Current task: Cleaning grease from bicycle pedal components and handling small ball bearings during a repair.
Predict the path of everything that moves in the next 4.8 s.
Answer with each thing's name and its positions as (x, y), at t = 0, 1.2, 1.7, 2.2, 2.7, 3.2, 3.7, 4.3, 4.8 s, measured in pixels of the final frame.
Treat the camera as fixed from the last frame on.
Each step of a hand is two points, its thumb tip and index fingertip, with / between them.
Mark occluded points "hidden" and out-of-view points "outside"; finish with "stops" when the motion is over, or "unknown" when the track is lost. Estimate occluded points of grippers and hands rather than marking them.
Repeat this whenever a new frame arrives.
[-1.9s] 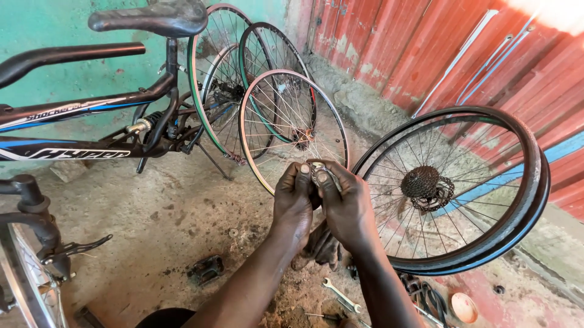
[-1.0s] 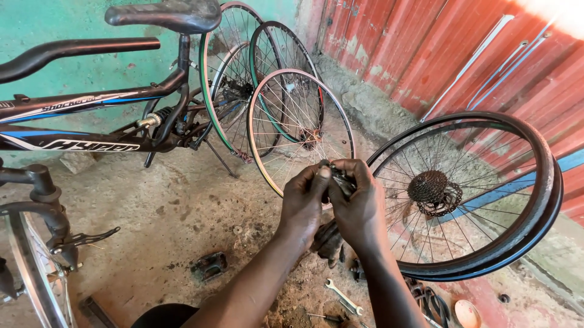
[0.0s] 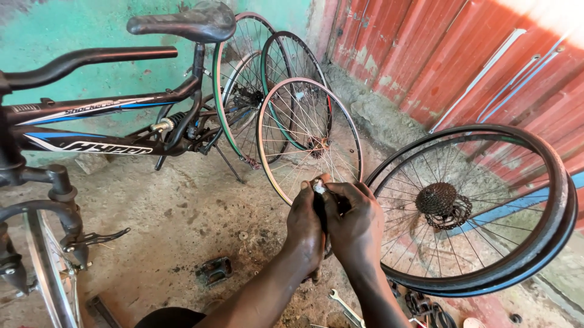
greasy dark rag: (322, 219) (313, 234) (319, 222) (320, 226) (327, 222) (330, 216) (326, 227) (328, 223) (328, 228)
left hand: (302, 183)/(326, 177) (312, 183)/(326, 173) (310, 181)/(333, 166) (313, 182)/(339, 169) (320, 188)/(333, 190) (328, 200)/(328, 183) (329, 185)/(341, 198) (320, 190)/(324, 188) (322, 194)/(324, 210)
right hand: (326, 197)/(327, 189) (314, 217)/(318, 205) (332, 200)/(328, 208) (342, 193)/(333, 191) (351, 188)/(347, 195) (353, 194)/(347, 202) (339, 197)/(328, 196) (346, 198)/(345, 208) (353, 194)/(351, 197)

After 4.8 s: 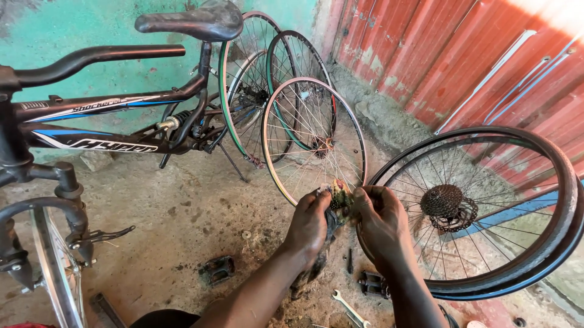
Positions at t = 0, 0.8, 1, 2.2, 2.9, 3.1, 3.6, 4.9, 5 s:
greasy dark rag: (330, 228) (330, 235) (330, 233) (333, 213) (329, 215) (329, 216) (325, 220) (311, 219) (310, 222)
left hand: (324, 193)/(327, 210) (332, 199)/(341, 209) (323, 198)/(330, 206) (324, 197)/(328, 218) (331, 201)/(335, 195) (328, 194)/(327, 184) (322, 188)/(334, 188) (309, 173)/(319, 161) (309, 176)/(318, 166)
right hand: (357, 194)/(354, 197) (335, 203)/(343, 223) (344, 193)/(340, 218) (358, 199)/(345, 190) (353, 208)/(338, 198) (354, 205)/(339, 194) (355, 200)/(340, 199) (335, 200)/(324, 207) (336, 195)/(322, 211)

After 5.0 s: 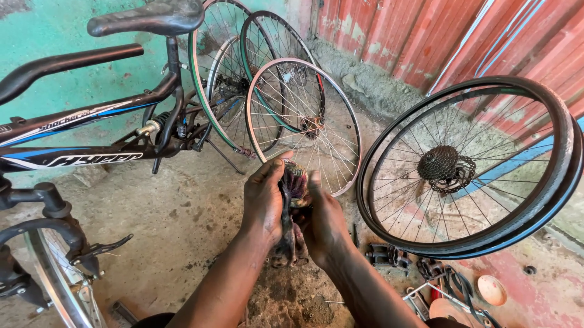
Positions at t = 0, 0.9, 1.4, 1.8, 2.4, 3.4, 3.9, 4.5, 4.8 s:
greasy dark rag: (291, 208) (277, 205) (268, 231) (276, 248) hidden hidden hidden hidden hidden
bunch of small steel ball bearings: hidden hidden hidden hidden hidden (295, 224) (289, 227) (299, 235) (304, 239)
left hand: (282, 161)/(291, 150) (251, 151)/(270, 150) (293, 182)/(288, 188) (291, 216)/(285, 230) (288, 219)/(306, 218) (273, 188)/(306, 161) (235, 190)/(296, 158) (277, 209)/(316, 178) (289, 196)/(344, 187)
right hand: (314, 177)/(304, 196) (304, 186)/(297, 194) (301, 180)/(295, 187) (319, 181)/(306, 184) (321, 213)/(315, 222) (309, 233)/(281, 214) (320, 171)/(302, 162) (280, 200)/(253, 167) (309, 194)/(284, 142)

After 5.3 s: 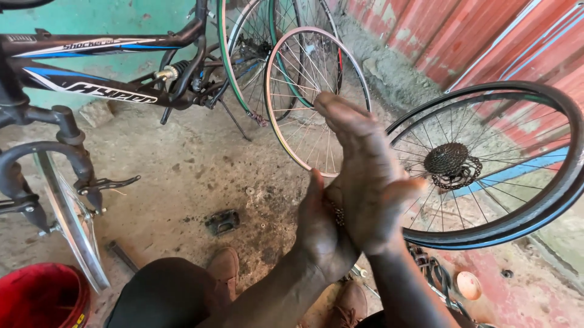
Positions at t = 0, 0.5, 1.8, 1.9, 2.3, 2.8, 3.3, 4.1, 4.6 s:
bunch of small steel ball bearings: (339, 215) hidden hidden hidden (331, 176) hidden hidden hidden hidden
small round orange-white lid: (468, 285) (468, 285) (468, 285) (468, 285) (468, 285) (468, 285) (468, 285) (468, 285) (445, 280)
left hand: (311, 167)/(375, 159) (263, 90)/(278, 135) (362, 130)/(350, 157) (357, 129)/(359, 155) (273, 114)/(346, 118) (324, 146)/(321, 153) (320, 203)/(314, 207) (290, 269)/(290, 270) (296, 259)/(295, 253)
right hand: (428, 185)/(333, 114) (393, 143)/(381, 150) (344, 157)/(321, 151) (342, 157)/(321, 151) (353, 164)/(332, 157) (348, 178)/(338, 175) (331, 207)/(324, 209) (409, 282)/(414, 275) (447, 283)/(444, 295)

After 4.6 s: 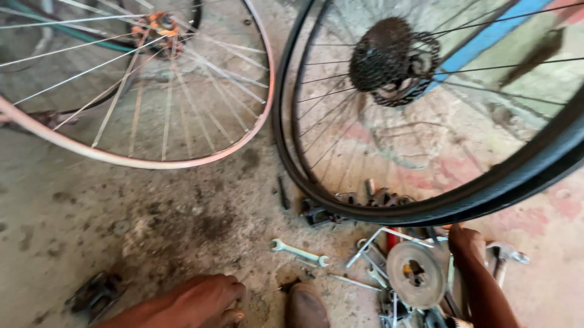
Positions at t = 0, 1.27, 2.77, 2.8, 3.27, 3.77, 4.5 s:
small round orange-white lid: (451, 226) (278, 234) (253, 232) stops
black bicycle pedal: (95, 294) (95, 294) (95, 294) (95, 294) (95, 294) (117, 277) (123, 283)
left hand: (233, 315)/(231, 303) (223, 322)/(229, 315) outside/(215, 327) outside/(217, 325) outside (138, 289)/(116, 262) (160, 276)/(162, 264)
right hand: (455, 230)/(453, 244) (302, 229)/(300, 225) (329, 246)/(334, 237) (329, 243)/(337, 235) (301, 229)/(307, 227) (276, 277)/(278, 277) (257, 291)/(261, 291)

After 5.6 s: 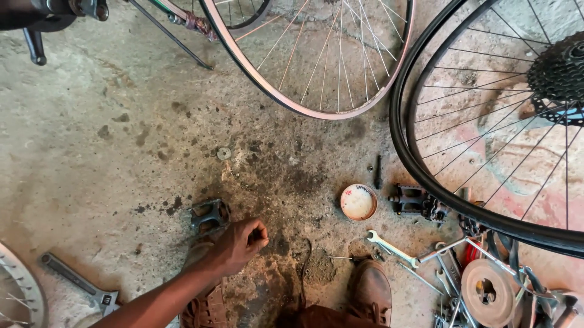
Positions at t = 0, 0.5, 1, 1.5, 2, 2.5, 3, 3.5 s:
greasy dark rag: hidden (263, 307) (277, 281) (267, 286) (269, 281) (272, 283) (276, 286) (276, 288)
left hand: (263, 244)/(260, 243) (265, 276)/(265, 280) (263, 232)/(255, 236) (259, 242)/(257, 240) (269, 251)/(266, 252) (278, 258)/(276, 252) (272, 265)/(270, 261) (268, 269)/(269, 258)

